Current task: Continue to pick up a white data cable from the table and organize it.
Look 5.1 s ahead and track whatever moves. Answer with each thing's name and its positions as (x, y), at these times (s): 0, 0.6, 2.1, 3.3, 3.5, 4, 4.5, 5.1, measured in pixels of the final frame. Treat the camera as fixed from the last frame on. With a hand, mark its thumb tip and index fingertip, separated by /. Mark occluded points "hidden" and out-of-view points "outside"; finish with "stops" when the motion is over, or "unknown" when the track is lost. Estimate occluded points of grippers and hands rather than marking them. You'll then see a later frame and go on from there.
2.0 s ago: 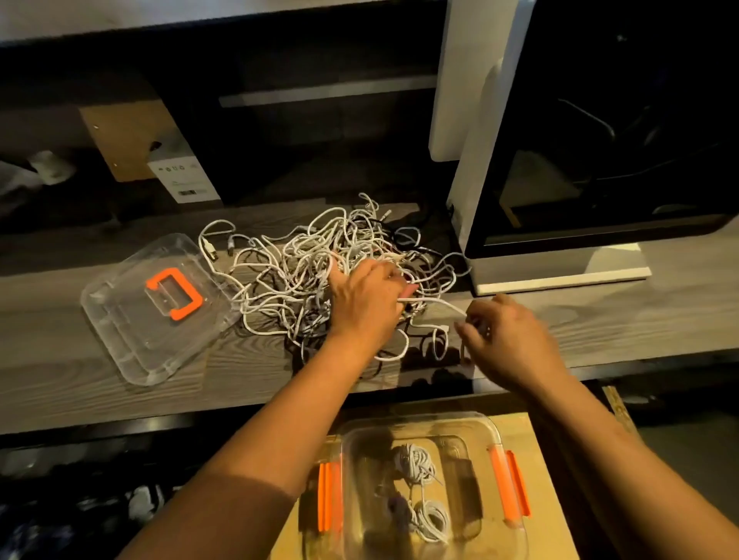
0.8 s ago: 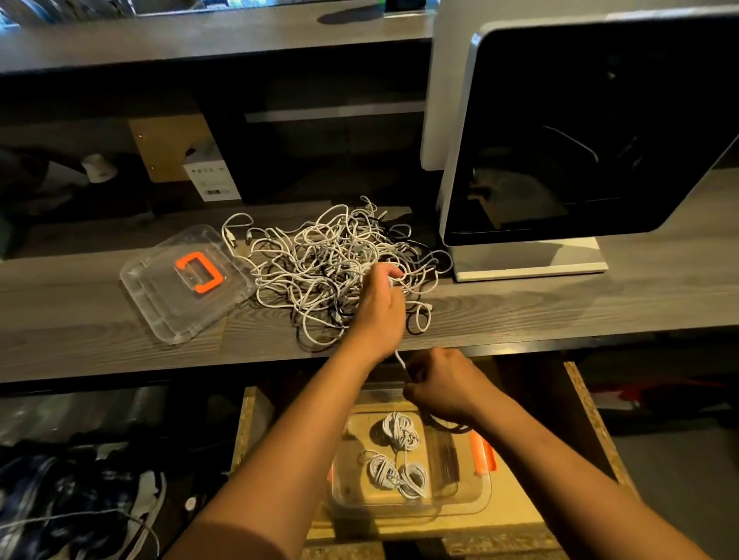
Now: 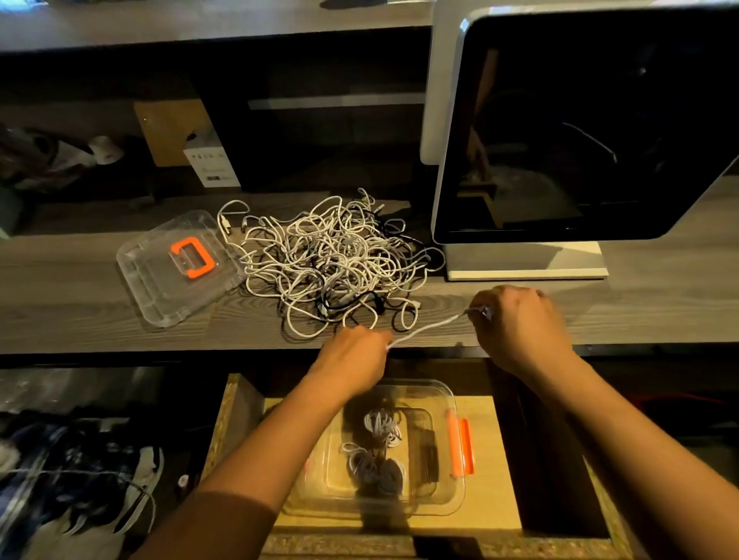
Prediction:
white data cable: (425, 328) (390, 300) (366, 305) (360, 299) (345, 279) (339, 301) (355, 268) (359, 299)
left hand: (379, 343)/(384, 341) (366, 254)/(382, 266) (361, 327)/(379, 307) (361, 314)/(384, 297) (357, 259)/(369, 228) (343, 232)/(335, 243) (374, 249)/(387, 232) (355, 251)/(374, 269)
right hand: (471, 302)/(469, 304) (411, 355)/(408, 349) (409, 253)/(403, 257) (385, 274)/(387, 282) (371, 278)/(365, 302) (350, 301)/(352, 310) (384, 258)/(377, 283) (340, 306)/(347, 289)

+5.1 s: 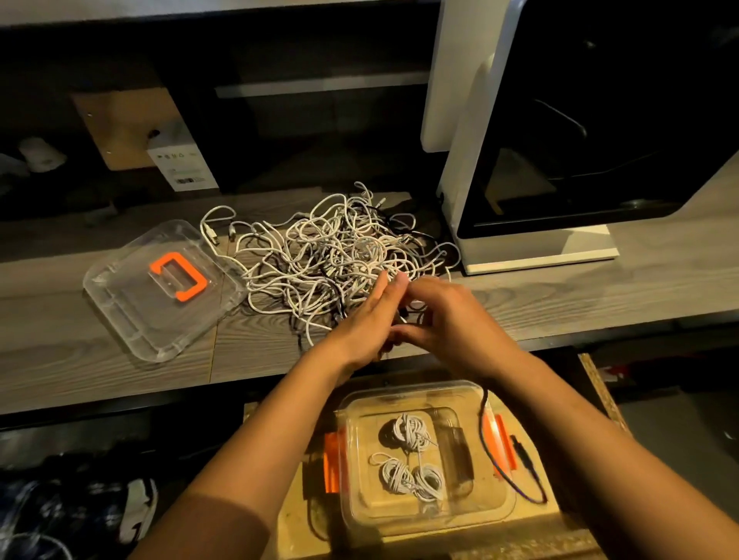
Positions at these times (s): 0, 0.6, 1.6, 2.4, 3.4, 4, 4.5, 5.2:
white data cable: (404, 314) (414, 288) (388, 311) (408, 300) (410, 307) (459, 342) (402, 326) (392, 335)
left hand: (404, 264)/(406, 276) (424, 288)/(420, 296) (386, 292)/(373, 296) (392, 286)/(407, 293) (396, 325)/(398, 290) (453, 327)/(454, 338) (389, 329)/(398, 321) (380, 334)/(383, 335)
right hand: (385, 325)/(388, 303) (423, 289)/(424, 295) (391, 338)/(396, 347) (411, 318)/(400, 341) (419, 317)/(407, 339) (449, 275)/(454, 285) (411, 332)/(402, 327) (417, 334)/(433, 310)

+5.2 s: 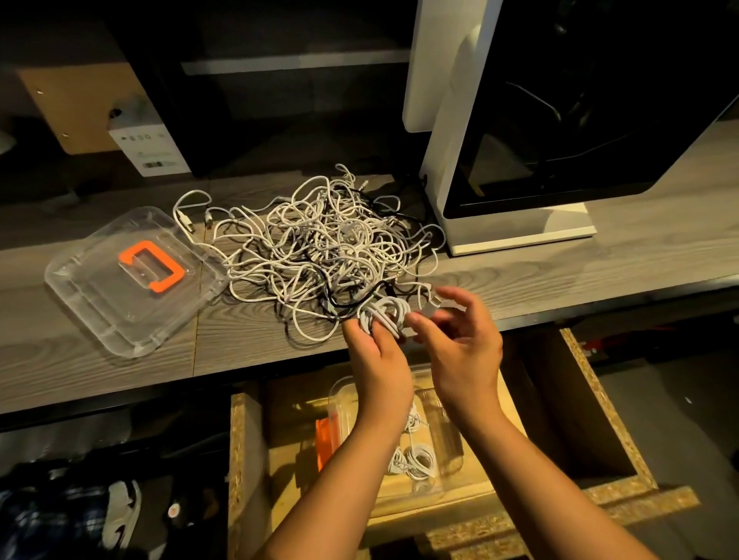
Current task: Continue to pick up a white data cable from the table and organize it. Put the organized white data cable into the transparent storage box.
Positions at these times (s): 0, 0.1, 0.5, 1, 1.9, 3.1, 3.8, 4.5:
white data cable: (385, 315) (391, 315) (392, 314) (384, 327) (378, 330) (388, 366) (383, 435) (383, 435)
left hand: (371, 317)/(375, 318) (378, 317)/(380, 318) (386, 320)/(384, 318) (379, 325)/(375, 315) (372, 326)/(379, 308) (380, 358)/(388, 357) (382, 397)/(387, 377) (402, 291)/(408, 266)
right hand: (409, 314)/(425, 289) (418, 307)/(420, 295) (406, 315)/(405, 311) (394, 329)/(386, 324) (385, 328)/(381, 318) (395, 375)/(390, 350) (416, 373)/(414, 379) (415, 281)/(405, 290)

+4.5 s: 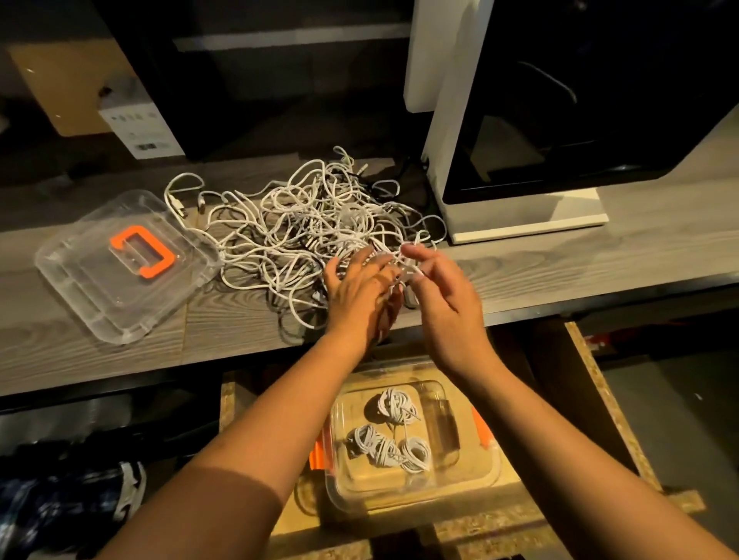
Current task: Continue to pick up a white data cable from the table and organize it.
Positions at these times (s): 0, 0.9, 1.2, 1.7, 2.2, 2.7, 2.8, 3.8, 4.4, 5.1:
white data cable: (404, 268) (454, 249) (464, 250) (484, 269) (465, 283) (454, 314) (460, 297) (471, 283) (492, 268) (467, 306)
left hand: (397, 281)/(404, 254) (368, 279)/(373, 243) (379, 303)/(394, 230) (414, 318)/(428, 278) (399, 266)/(398, 242) (377, 267)/(383, 240) (376, 270)/(388, 227) (387, 260)/(388, 255) (379, 248)/(379, 250) (421, 269)/(416, 295)
right hand: (407, 269)/(394, 279) (452, 232)/(443, 247) (471, 236)/(461, 249) (467, 238)/(470, 249) (441, 277)/(437, 292) (427, 319)/(426, 329) (437, 294)/(438, 308) (463, 235)/(438, 255) (478, 236)/(467, 249) (472, 300)/(462, 297)

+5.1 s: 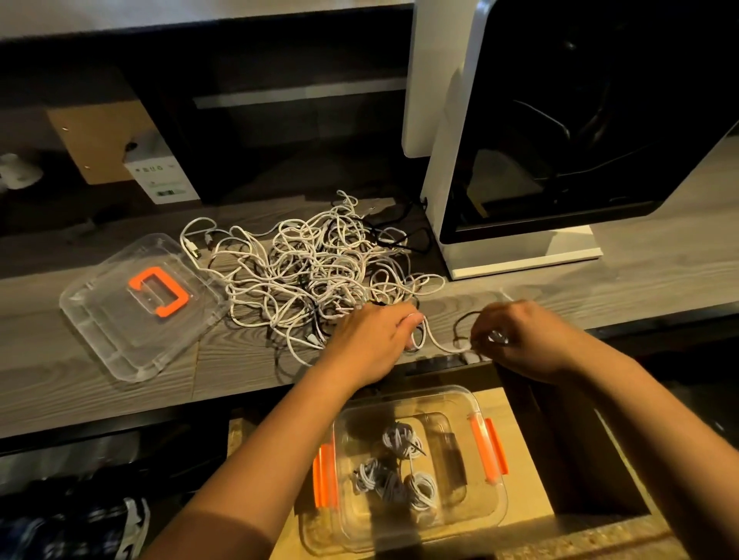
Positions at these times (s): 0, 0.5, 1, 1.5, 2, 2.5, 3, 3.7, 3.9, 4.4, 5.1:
white data cable: (464, 344) (437, 338) (398, 343) (384, 348) (395, 358) (418, 304) (389, 353) (400, 306) (381, 352) (402, 332) (376, 357)
left hand: (419, 310)/(415, 334) (412, 326)/(409, 345) (381, 289)/(396, 279) (369, 319)/(379, 288) (379, 315)/(374, 320) (411, 322)/(413, 283) (380, 287)/(383, 293) (402, 305)/(418, 273) (368, 254)/(386, 256) (397, 324)/(366, 340) (375, 272)/(388, 283)
right hand: (468, 338)/(460, 335) (453, 343)/(453, 347) (392, 352)/(394, 384) (394, 364)/(390, 391) (395, 367)/(411, 393) (445, 286)/(433, 289) (381, 364)/(377, 368) (424, 307)/(424, 330) (366, 357)/(372, 384) (414, 331)/(420, 345) (363, 376)/(362, 389)

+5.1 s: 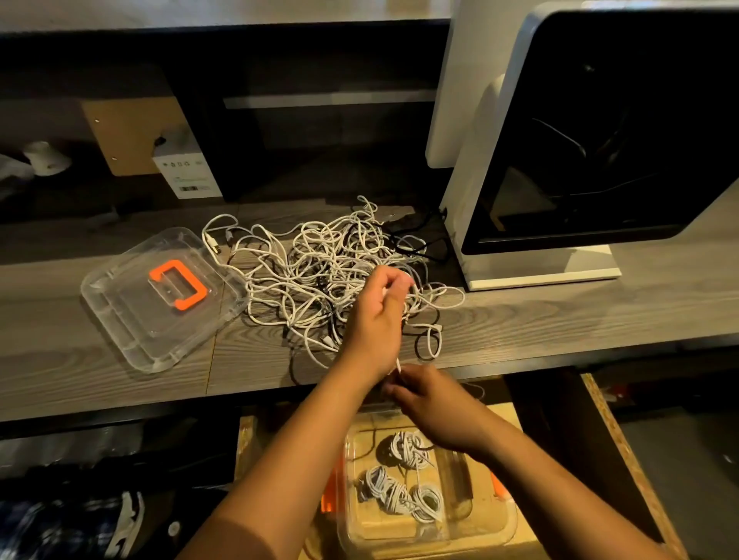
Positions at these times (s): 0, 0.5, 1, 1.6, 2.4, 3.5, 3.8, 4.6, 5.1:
white data cable: (397, 363) (418, 334) (415, 313) (397, 344) (397, 298) (409, 313) (403, 347) (403, 300) (408, 336)
left hand: (403, 277)/(415, 289) (410, 321)/(378, 333) (422, 312)/(436, 285) (390, 281)/(395, 280) (400, 263)/(425, 252) (419, 283)/(436, 262) (406, 264)/(402, 275) (398, 262)/(426, 258) (401, 301)/(370, 317)
right hand: (382, 380)/(380, 393) (428, 338)/(424, 344) (446, 310)/(438, 332) (409, 353)/(408, 365) (408, 314)/(401, 355) (412, 317)/(410, 352) (393, 358)/(388, 363) (446, 349)/(442, 349) (428, 334)/(423, 338)

